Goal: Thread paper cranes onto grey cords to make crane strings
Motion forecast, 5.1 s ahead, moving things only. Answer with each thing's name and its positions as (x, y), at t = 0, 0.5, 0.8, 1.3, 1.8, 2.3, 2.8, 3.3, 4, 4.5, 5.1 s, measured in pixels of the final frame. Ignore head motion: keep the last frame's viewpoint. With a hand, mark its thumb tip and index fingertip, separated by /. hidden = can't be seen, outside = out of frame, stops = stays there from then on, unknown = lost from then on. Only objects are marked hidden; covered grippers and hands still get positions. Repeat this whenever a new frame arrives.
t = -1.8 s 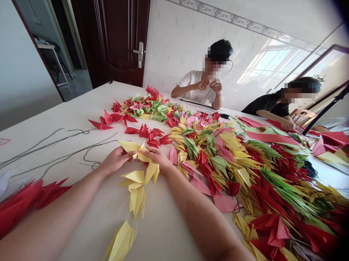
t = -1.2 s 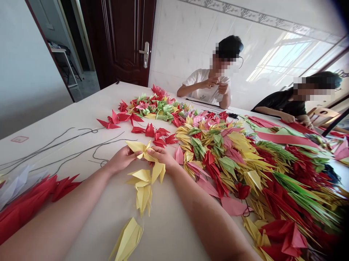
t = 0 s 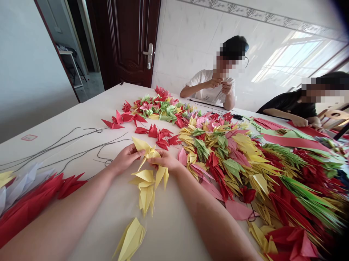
left hand: (145, 150)/(145, 151) (146, 151)/(146, 149) (145, 150)/(143, 152) (144, 149)/(143, 152) (145, 149)/(144, 150) (148, 154)/(149, 154) (149, 156)/(145, 156) (148, 156)/(140, 157) (149, 157)/(142, 157) (147, 152)/(146, 153) (146, 150)/(144, 153)

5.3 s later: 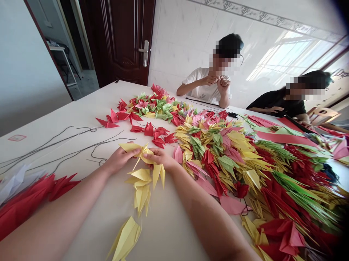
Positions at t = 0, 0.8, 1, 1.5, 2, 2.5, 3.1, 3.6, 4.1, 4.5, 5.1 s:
left hand: (141, 149)/(139, 152) (140, 148)/(138, 152) (141, 150)/(139, 152) (144, 156)/(135, 155) (140, 147)/(141, 150) (140, 148)/(142, 149) (142, 151)/(143, 150) (140, 148)/(141, 149) (141, 150)/(139, 153) stops
right hand: (141, 155)/(145, 159) (143, 150)/(145, 159) (140, 159)/(146, 162) (141, 162)/(145, 161) (143, 152)/(145, 158) (145, 150)/(145, 157) stops

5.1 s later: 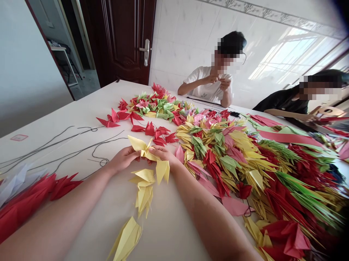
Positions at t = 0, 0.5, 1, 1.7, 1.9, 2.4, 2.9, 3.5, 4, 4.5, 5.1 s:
right hand: (148, 148)/(146, 152) (147, 150)/(145, 155) (145, 158)/(145, 157) (143, 163)/(144, 158) (142, 162)/(144, 158) (147, 148)/(146, 155) (146, 151)/(147, 155) (145, 152)/(146, 155) (146, 151)/(147, 154) (145, 155)/(147, 156) (142, 162)/(145, 160)

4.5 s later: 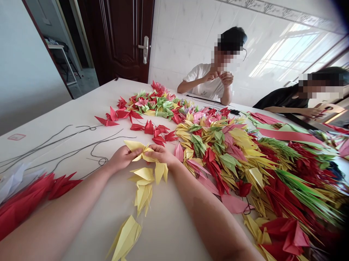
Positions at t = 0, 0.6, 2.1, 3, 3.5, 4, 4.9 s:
left hand: (144, 150)/(145, 153) (143, 148)/(140, 156) (140, 147)/(140, 150) (138, 144)/(133, 144) (135, 148)/(136, 138) (143, 151)/(141, 147) (134, 141)/(133, 138)
right hand: (143, 154)/(146, 155) (141, 161)/(144, 159) (142, 153)/(144, 158) (149, 144)/(151, 140) (148, 152)/(151, 147) (152, 150)/(155, 144) (155, 139)/(155, 140)

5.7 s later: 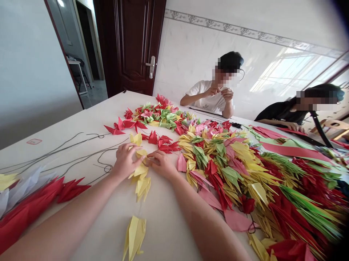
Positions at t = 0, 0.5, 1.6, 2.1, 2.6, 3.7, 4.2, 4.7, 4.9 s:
string of yellow paper cranes: (141, 170) (144, 173) (146, 175) stops
left hand: (143, 155)/(141, 148) (141, 153)/(142, 154) (147, 157)/(143, 161) stops
right hand: (148, 162)/(146, 158) (152, 155)/(150, 149) (149, 161)/(152, 160) (151, 157)/(153, 155) (150, 157)/(153, 160) stops

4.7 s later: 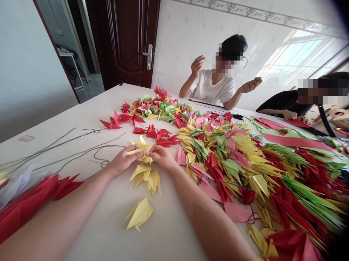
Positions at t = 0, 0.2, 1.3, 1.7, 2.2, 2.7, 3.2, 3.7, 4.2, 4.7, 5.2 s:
left hand: (144, 152)/(142, 154) (144, 151)/(141, 155) (146, 152)/(142, 157) (144, 151)/(142, 156) (143, 149)/(143, 150) (145, 152)/(142, 152) (145, 152)/(143, 152) (145, 152)/(141, 155) (141, 147)/(141, 152) (144, 153)/(143, 145) (134, 146)/(132, 147)
right hand: (144, 155)/(150, 155) (146, 152)/(150, 154) (146, 153)/(150, 153) (145, 153)/(150, 152) (146, 154)/(152, 150) (145, 156)/(151, 151) (145, 153)/(152, 152) (146, 152)/(152, 153) (148, 151)/(152, 150) (154, 148)/(156, 147) (138, 172)/(140, 160)

